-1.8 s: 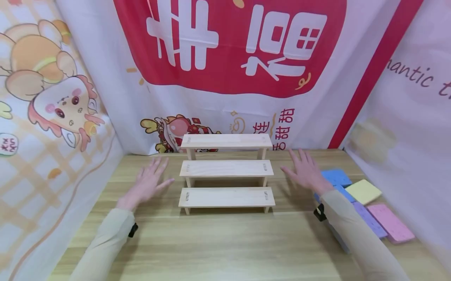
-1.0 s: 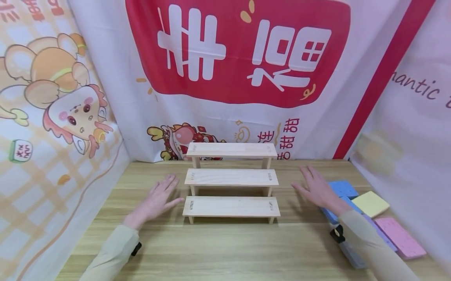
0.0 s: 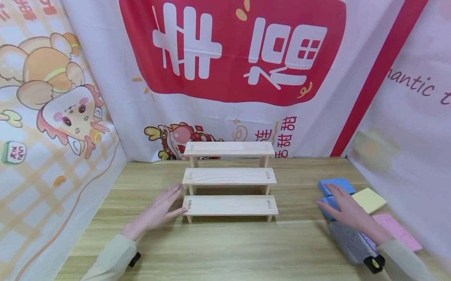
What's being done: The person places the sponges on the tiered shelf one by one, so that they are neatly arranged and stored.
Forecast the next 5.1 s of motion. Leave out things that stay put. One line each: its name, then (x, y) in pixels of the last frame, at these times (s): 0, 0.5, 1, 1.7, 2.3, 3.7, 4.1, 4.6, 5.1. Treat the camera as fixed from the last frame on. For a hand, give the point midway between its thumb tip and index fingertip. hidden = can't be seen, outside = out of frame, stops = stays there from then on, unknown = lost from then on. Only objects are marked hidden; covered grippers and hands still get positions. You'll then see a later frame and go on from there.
pink sponge: (398, 231) (398, 231) (398, 231) (398, 231) (398, 231) (393, 229) (393, 228) (393, 219) (384, 207)
right hand: (318, 193) (338, 199) (354, 208) (369, 214) (391, 221) (394, 237) (396, 236) (398, 228) (389, 213)

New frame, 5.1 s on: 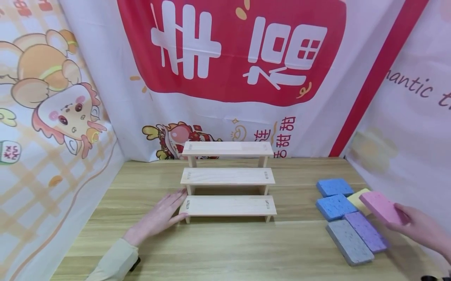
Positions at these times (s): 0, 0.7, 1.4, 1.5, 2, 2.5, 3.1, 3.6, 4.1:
pink sponge: (383, 209) (359, 194) (336, 182) (333, 180) (325, 169) (319, 158) (303, 149) (289, 145) (275, 144)
right hand: (386, 214) (361, 199) (338, 187) (336, 185) (324, 175) (322, 164) (304, 153) (291, 149) (277, 148)

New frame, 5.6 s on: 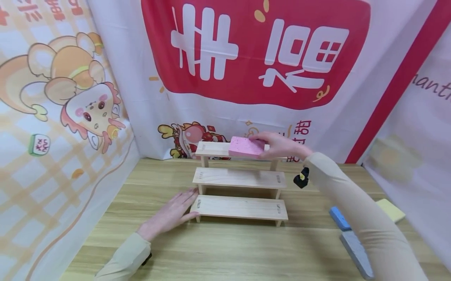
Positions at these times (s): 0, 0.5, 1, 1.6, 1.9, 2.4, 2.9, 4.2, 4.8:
pink sponge: (247, 148) (237, 146) (229, 145) (224, 145) stops
right hand: (249, 149) (239, 147) (230, 146) (226, 145) (225, 145) (225, 146) (225, 146) (244, 143) (259, 145)

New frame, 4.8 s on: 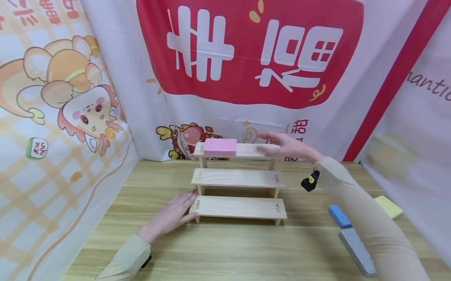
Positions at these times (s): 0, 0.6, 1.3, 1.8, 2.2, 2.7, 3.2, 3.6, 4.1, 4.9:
right hand: (256, 145) (272, 152) (288, 159) (299, 165) (310, 173) (325, 185) (340, 195) (346, 201) (356, 212) (377, 224)

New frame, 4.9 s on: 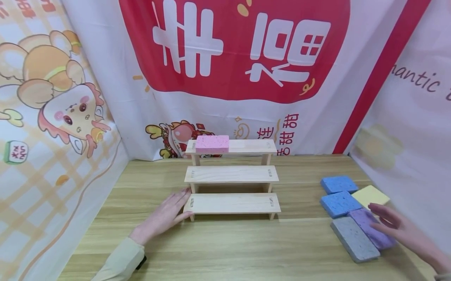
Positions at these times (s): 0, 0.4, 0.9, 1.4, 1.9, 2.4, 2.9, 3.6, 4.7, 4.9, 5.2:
purple sponge: (371, 229) (371, 229) (371, 229) (371, 229) (370, 227) (370, 227) (370, 227) (371, 227) (376, 217) (373, 211) (364, 200)
right hand: (366, 214) (372, 221) (369, 227) (370, 228) (370, 228) (370, 228) (371, 230) (371, 229) (377, 217) (373, 211) (363, 200)

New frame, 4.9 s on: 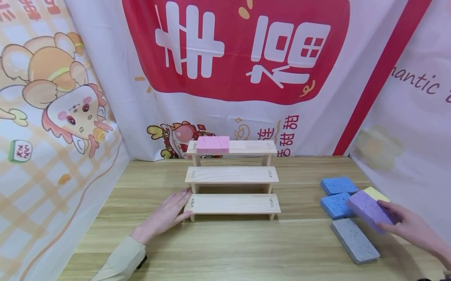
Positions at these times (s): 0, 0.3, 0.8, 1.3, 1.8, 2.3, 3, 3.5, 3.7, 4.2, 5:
purple sponge: (372, 212) (363, 200) (350, 187) (340, 173) (326, 160) (311, 150) (290, 143) (277, 141) (271, 140) (263, 142) (255, 143)
right hand: (373, 213) (363, 201) (351, 188) (340, 174) (326, 160) (310, 150) (290, 142) (277, 140) (271, 140) (264, 141) (255, 141)

